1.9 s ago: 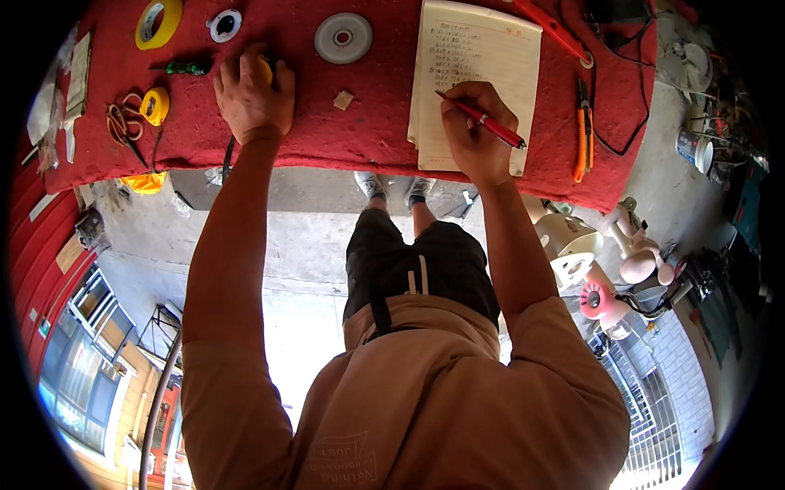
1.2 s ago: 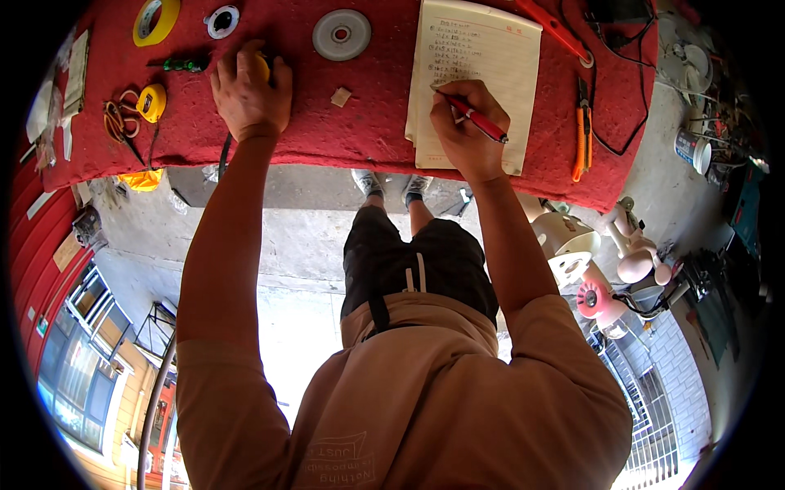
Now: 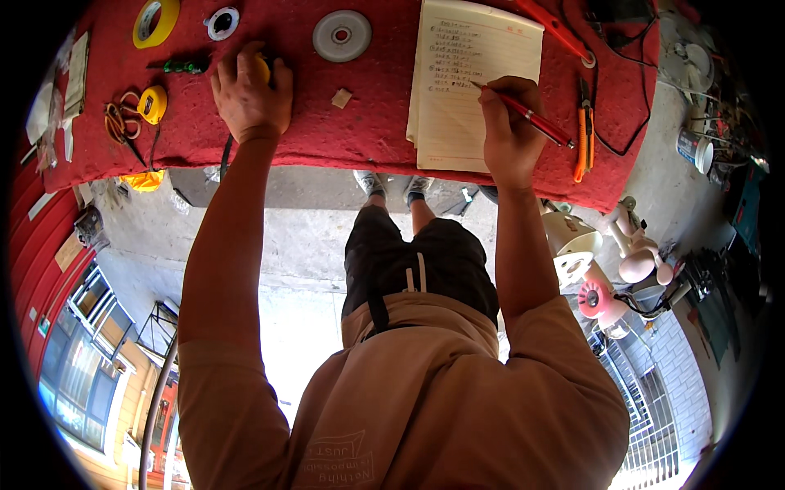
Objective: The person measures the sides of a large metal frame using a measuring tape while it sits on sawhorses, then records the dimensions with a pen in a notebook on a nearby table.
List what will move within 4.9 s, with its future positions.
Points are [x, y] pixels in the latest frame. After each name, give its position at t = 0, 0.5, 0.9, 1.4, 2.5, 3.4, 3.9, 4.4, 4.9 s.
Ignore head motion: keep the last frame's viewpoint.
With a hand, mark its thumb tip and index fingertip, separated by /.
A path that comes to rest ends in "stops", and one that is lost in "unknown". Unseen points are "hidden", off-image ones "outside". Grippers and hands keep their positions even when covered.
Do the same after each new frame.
red pen: [525, 114] [502, 123] [541, 133] [561, 136] hidden hidden hidden hidden hidden
yellow tape measure with black strap: [264, 69] [262, 70] [261, 68] [279, 59] hidden hidden [289, 390] [274, 412] [267, 413]
left hand: [277, 61]/[260, 43] [276, 61]/[260, 44] [277, 59]/[262, 42] [299, 56]/[280, 36] [422, 322]/[431, 315] [317, 366]/[319, 356] [284, 395]/[285, 387] [270, 415]/[269, 411] [266, 417]/[265, 413]
right hand: [485, 92]/[492, 87] [467, 105]/[472, 101] [527, 97]/[529, 84] [580, 176]/[576, 138] [262, 293]/[256, 288] [267, 355]/[267, 351] [277, 399]/[278, 398] [274, 413]/[272, 407] [267, 416]/[270, 412]

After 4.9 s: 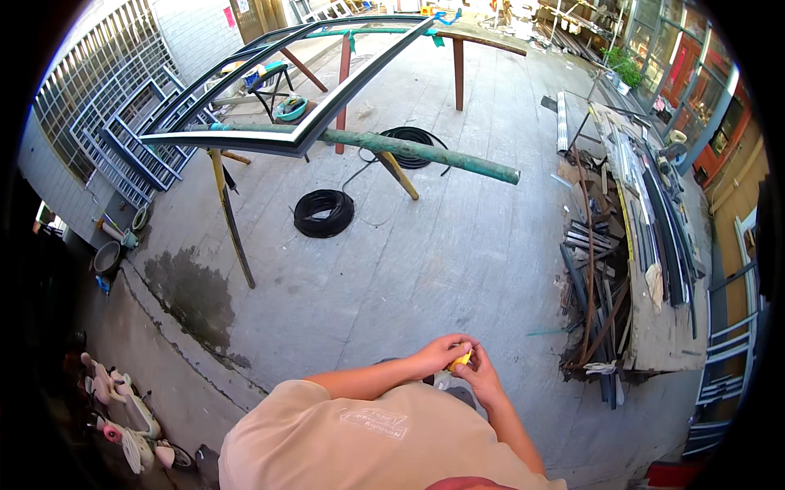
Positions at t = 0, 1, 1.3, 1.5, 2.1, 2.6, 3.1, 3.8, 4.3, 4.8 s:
yellow tape measure with black strap: [461, 359] [569, 261] [583, 217] [582, 192] [580, 154] [526, 96] [498, 28] [442, 14] [437, 4] outside
left hand: [471, 349]/[476, 346] [569, 261]/[569, 257] [573, 203]/[572, 196] [551, 164]/[548, 156] [474, 65]/[465, 64] [491, 79]/[495, 85] [394, 40]/[394, 43] [374, 43]/[374, 45] [362, 58]/[361, 62] [362, 70]/[363, 74]
right hand: [456, 366]/[465, 341] [574, 257]/[563, 260] [582, 223]/[575, 225] [577, 202]/[572, 207] [574, 200]/[577, 207] [522, 102]/[524, 107] [497, 42]/[499, 41] [441, 22]/[442, 21] [439, 20]/[439, 20] [439, 15]/[438, 16]

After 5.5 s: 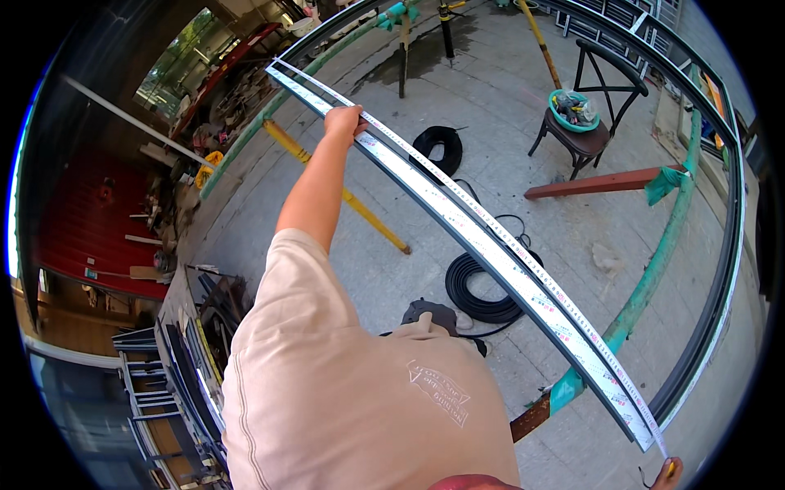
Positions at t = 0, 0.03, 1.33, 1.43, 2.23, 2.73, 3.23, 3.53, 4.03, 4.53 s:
yellow tape measure with black strap: [671, 469] [671, 469] [669, 466] [670, 463] [667, 458] stops
left hand: [359, 108]/[361, 114] [359, 108]/[361, 114] [358, 110]/[358, 116] [350, 116]/[350, 121] [339, 86]/[339, 91] [345, 78]/[345, 84] [343, 80]/[343, 85] stops
right hand: [671, 463]/[674, 461] [671, 462]/[674, 460] [670, 462]/[674, 460] [672, 458]/[676, 456] [667, 449]/[670, 450] stops

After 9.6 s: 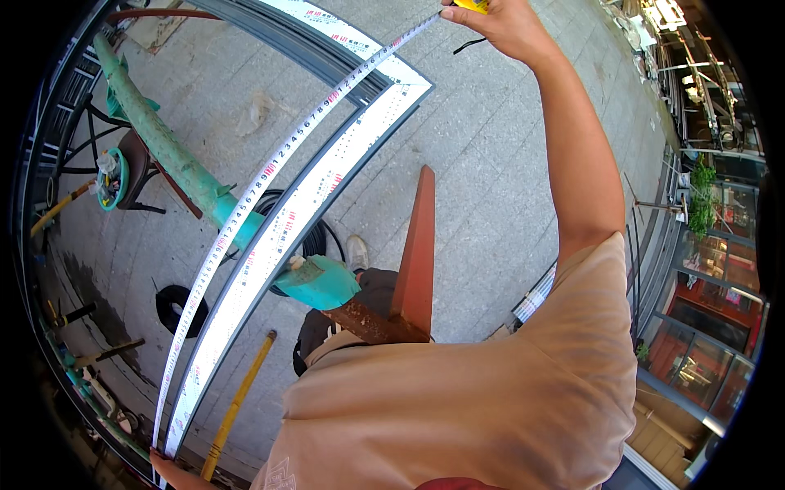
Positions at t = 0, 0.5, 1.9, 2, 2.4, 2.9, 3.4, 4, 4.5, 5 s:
yellow tape measure with black strap: [470, 5] [475, 4] [226, 136] [129, 320] [230, 489] [317, 484] outside outside hidden hidden
left hand: [138, 441]/[141, 437] [138, 441]/[141, 437] [140, 433]/[143, 431] [141, 448]/[142, 444] outside outside/[317, 489] outside outside outside/[315, 489] [272, 489]/[276, 487]
right hand: [449, 16]/[457, 7] [451, 16]/[458, 5] [335, 7]/outside [239, 65]/[245, 40] [205, 419]/[202, 409] outside/[317, 476] outside outside outside [263, 482]/[262, 476]

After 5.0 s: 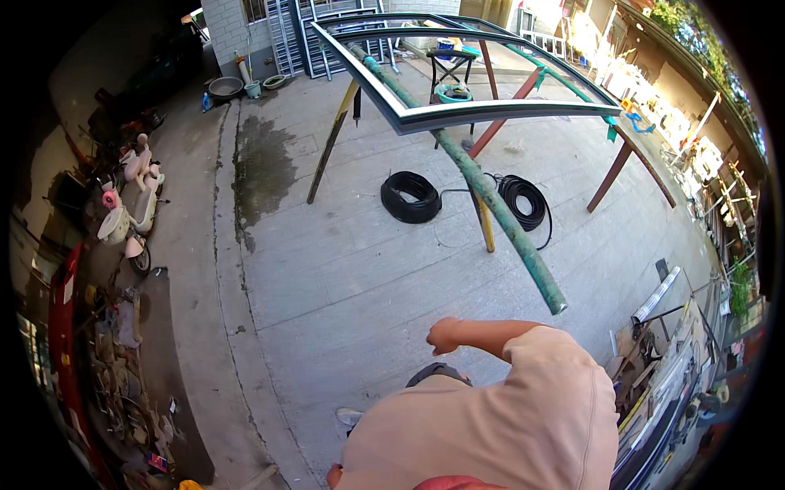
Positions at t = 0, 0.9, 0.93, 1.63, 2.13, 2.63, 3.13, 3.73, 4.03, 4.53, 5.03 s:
yellow tape measure with black strap: hidden [284, 453] [282, 450] [173, 412] [180, 403] [128, 371] [74, 333] stops
left hand: [328, 457]/[338, 459] [269, 442]/[278, 445] [268, 441]/[277, 445] [163, 410]/[170, 412] [169, 390]/[179, 394] [120, 366]/[127, 374] [75, 330]/[70, 335] stops
right hand: [434, 357]/[439, 346] [256, 285]/[265, 278] [238, 282]/[247, 277] [241, 286]/[251, 285] [157, 277]/[160, 275] [137, 279]/[142, 277] [87, 271]/[87, 268] [76, 277]/[74, 278] [72, 281]/[70, 281] [69, 289]/[71, 292] [73, 294]/[73, 294]

